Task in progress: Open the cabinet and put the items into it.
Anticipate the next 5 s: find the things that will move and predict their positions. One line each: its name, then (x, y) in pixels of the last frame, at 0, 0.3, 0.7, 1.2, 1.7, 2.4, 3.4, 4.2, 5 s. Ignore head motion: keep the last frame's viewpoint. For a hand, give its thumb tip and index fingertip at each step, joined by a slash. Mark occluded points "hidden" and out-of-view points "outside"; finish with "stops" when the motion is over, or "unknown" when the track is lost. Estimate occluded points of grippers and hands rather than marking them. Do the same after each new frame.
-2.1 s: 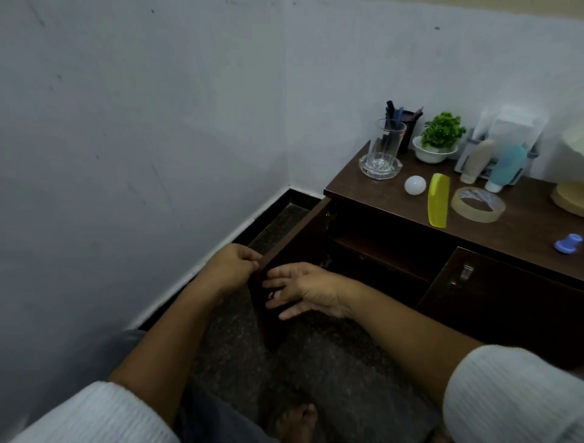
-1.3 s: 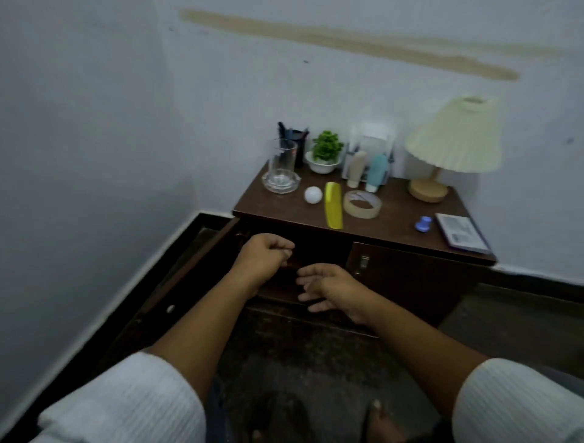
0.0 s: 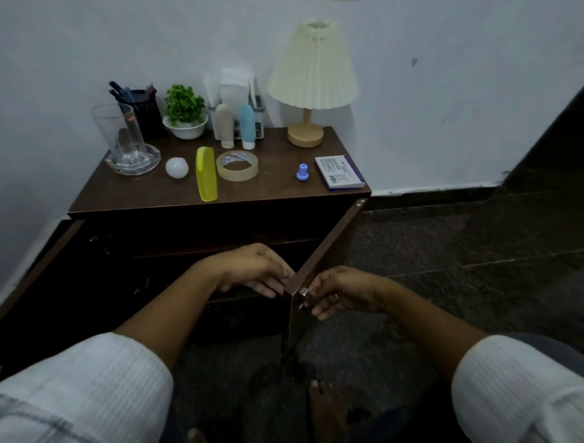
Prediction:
dark brown cabinet door: (321, 269) (365, 290) (391, 285) (394, 287) (380, 272) stops
small blue stamp: (302, 172) (302, 172) (302, 172) (302, 172) (302, 172) (307, 184) (286, 232) (294, 231) (306, 229)
flat white and purple box: (339, 172) (339, 172) (339, 172) (339, 172) (339, 172) (330, 181) (306, 230) (319, 222) (324, 221)
left hand: (287, 274)/(297, 281) (346, 306)/(360, 305) (401, 323)/(407, 301) (396, 304)/(401, 284) (309, 191)/(306, 186) (311, 188)/(306, 185) (289, 232)/(286, 231) (297, 231)/(293, 227) (307, 229)/(303, 225)
right hand: (318, 298)/(311, 298) (379, 310)/(365, 319) (407, 270)/(402, 288) (388, 234)/(390, 239) (331, 182)/(356, 169) (323, 197)/(345, 180) (301, 241)/(322, 224) (307, 256)/(317, 231) (314, 260)/(323, 229)

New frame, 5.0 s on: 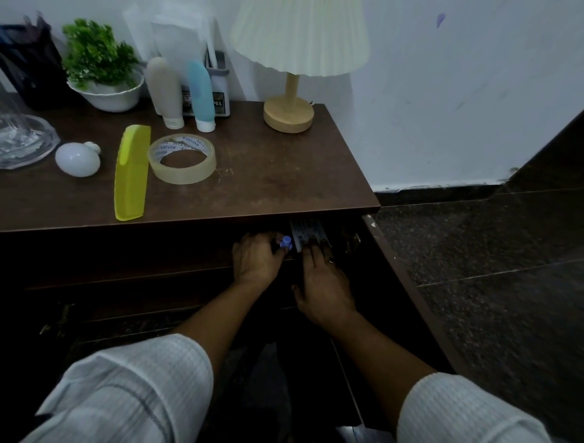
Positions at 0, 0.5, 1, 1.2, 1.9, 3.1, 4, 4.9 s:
yellow comb: (131, 173) (131, 173) (131, 173) (131, 173) (157, 198) (188, 284) (214, 239) (219, 238)
roll of clear tape: (182, 158) (182, 158) (182, 158) (182, 158) (213, 203) (251, 274) (245, 242) (257, 235)
left hand: (287, 244)/(282, 237) (270, 283)/(259, 254) (166, 232)/(160, 208) (143, 231)/(130, 179) (147, 276)/(163, 259) (188, 333)/(202, 317) (218, 279)/(227, 260) (233, 275)/(230, 252)
right hand: (295, 286)/(308, 243) (285, 304)/(296, 269) (195, 217)/(206, 200) (172, 195)/(187, 150) (212, 230)/(231, 212) (262, 293)/(274, 292) (255, 267)/(257, 247) (258, 287)/(254, 252)

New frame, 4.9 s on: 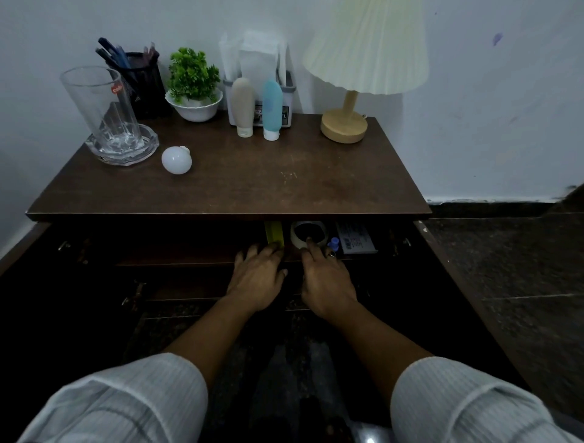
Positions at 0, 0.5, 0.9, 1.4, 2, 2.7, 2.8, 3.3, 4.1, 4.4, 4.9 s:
small white light bulb: (176, 160) (176, 160) (176, 160) (176, 161) (219, 267) (248, 239) stops
light blue squeeze bottle: (272, 110) (272, 110) (272, 110) (272, 110) (272, 110) (272, 110) (272, 110) (272, 110) (272, 110) (272, 108) (260, 113)
left hand: (286, 270)/(282, 249) (275, 285)/(269, 270) (181, 212)/(177, 214) (158, 174)/(161, 156) (199, 270)/(202, 276) (229, 256)/(231, 241) (227, 256)/(226, 240) (232, 266)/(226, 245) (225, 150)/(220, 141) (244, 119)/(223, 102) (250, 126)/(237, 110)
right hand: (307, 283)/(305, 251) (291, 280)/(294, 269) (205, 216)/(206, 207) (167, 168)/(168, 147) (214, 286)/(208, 260) (245, 237)/(244, 234) (245, 234)/(246, 234) (250, 257)/(256, 237) (259, 149)/(273, 135) (266, 126)/(288, 111) (262, 126)/(271, 115)

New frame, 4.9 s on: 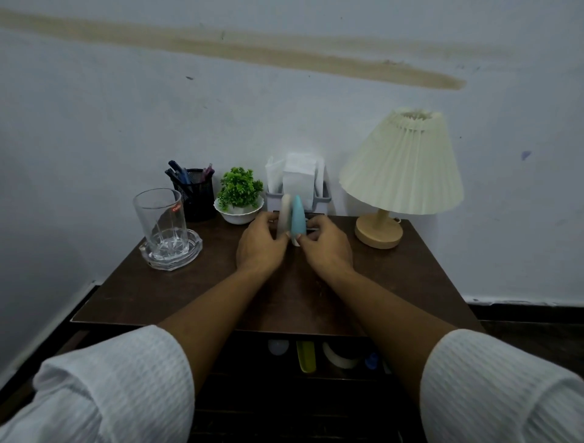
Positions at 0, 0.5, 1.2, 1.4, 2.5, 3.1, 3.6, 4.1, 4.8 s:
beige squeeze bottle: (285, 217) (286, 230) (220, 363) (220, 372) (234, 345) stops
light blue squeeze bottle: (297, 219) (298, 235) (246, 376) (240, 388) (249, 349) stops
left hand: (288, 233)/(277, 218) (284, 248)/(277, 229) (224, 390)/(226, 356) (218, 388)/(219, 360) (236, 357)/(222, 346) (236, 392)/(237, 353) (239, 392)/(238, 350) (235, 395)/(234, 358) (151, 314)/(147, 314)
right hand: (299, 234)/(308, 223) (292, 256)/(301, 236) (245, 407)/(246, 374) (243, 407)/(246, 377) (256, 363)/(265, 354) (260, 397)/(247, 358) (263, 401)/(255, 353) (264, 408)/(257, 369) (186, 312)/(193, 305)

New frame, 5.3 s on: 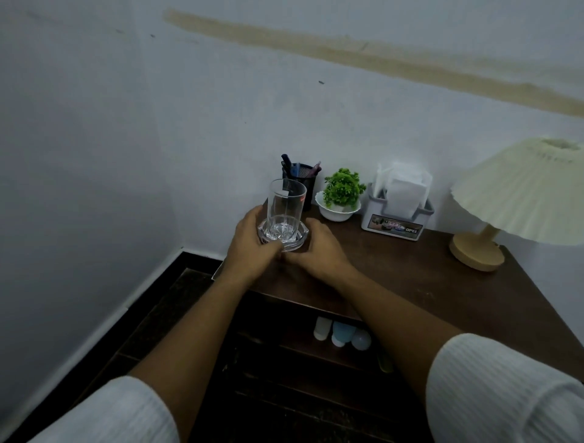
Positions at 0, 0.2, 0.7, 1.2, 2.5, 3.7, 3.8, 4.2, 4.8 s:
dark brown cabinet door: (144, 392) (144, 392) (144, 392) (144, 392) (144, 392) (144, 392) (144, 392) (144, 392) (149, 426)
clear drinking glass with glass coaster: (285, 216) (285, 215) (301, 230) (305, 356) (283, 327) (280, 314) stops
left hand: (282, 245)/(267, 209) (292, 230)/(275, 201) (308, 247)/(294, 217) (321, 397)/(299, 342) (288, 343)/(277, 314) (264, 339)/(252, 314) (264, 339)/(253, 313) (260, 342)/(262, 324) (50, 440)/outside
right hand: (274, 254)/(295, 229) (268, 247)/(283, 225) (286, 273)/(300, 238) (284, 425)/(303, 348) (281, 360)/(292, 332) (286, 348)/(294, 325) (285, 347)/(294, 322) (277, 363)/(280, 334) outside/(157, 439)

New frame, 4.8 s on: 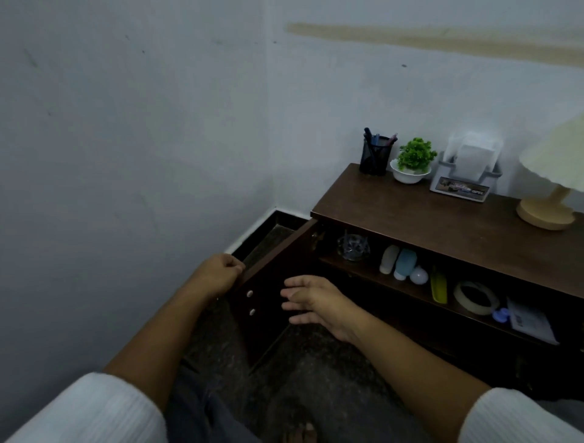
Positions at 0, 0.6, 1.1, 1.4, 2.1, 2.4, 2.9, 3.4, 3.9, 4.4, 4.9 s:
dark brown cabinet door: (274, 288) (298, 298) (340, 290) (357, 277) (366, 267) (366, 278) stops
dark brown cabinet door: outside outside outside outside outside outside outside outside (519, 385) (496, 341) (498, 335)
left hand: (239, 268)/(247, 275) (284, 302)/(292, 310) (365, 303)/(359, 312) (409, 289)/(401, 291) (419, 271)/(418, 266) (464, 288)/(470, 289) outside outside (510, 389)/(531, 407) (438, 313)/(433, 302) (440, 291)/(436, 282)
right hand: (289, 293)/(285, 282) (297, 297)/(296, 306) (373, 290)/(370, 299) (419, 286)/(413, 279) (445, 283)/(443, 268) (508, 299)/(497, 290) outside outside (538, 428)/(534, 428) (457, 322)/(460, 328) (450, 301)/(445, 293)

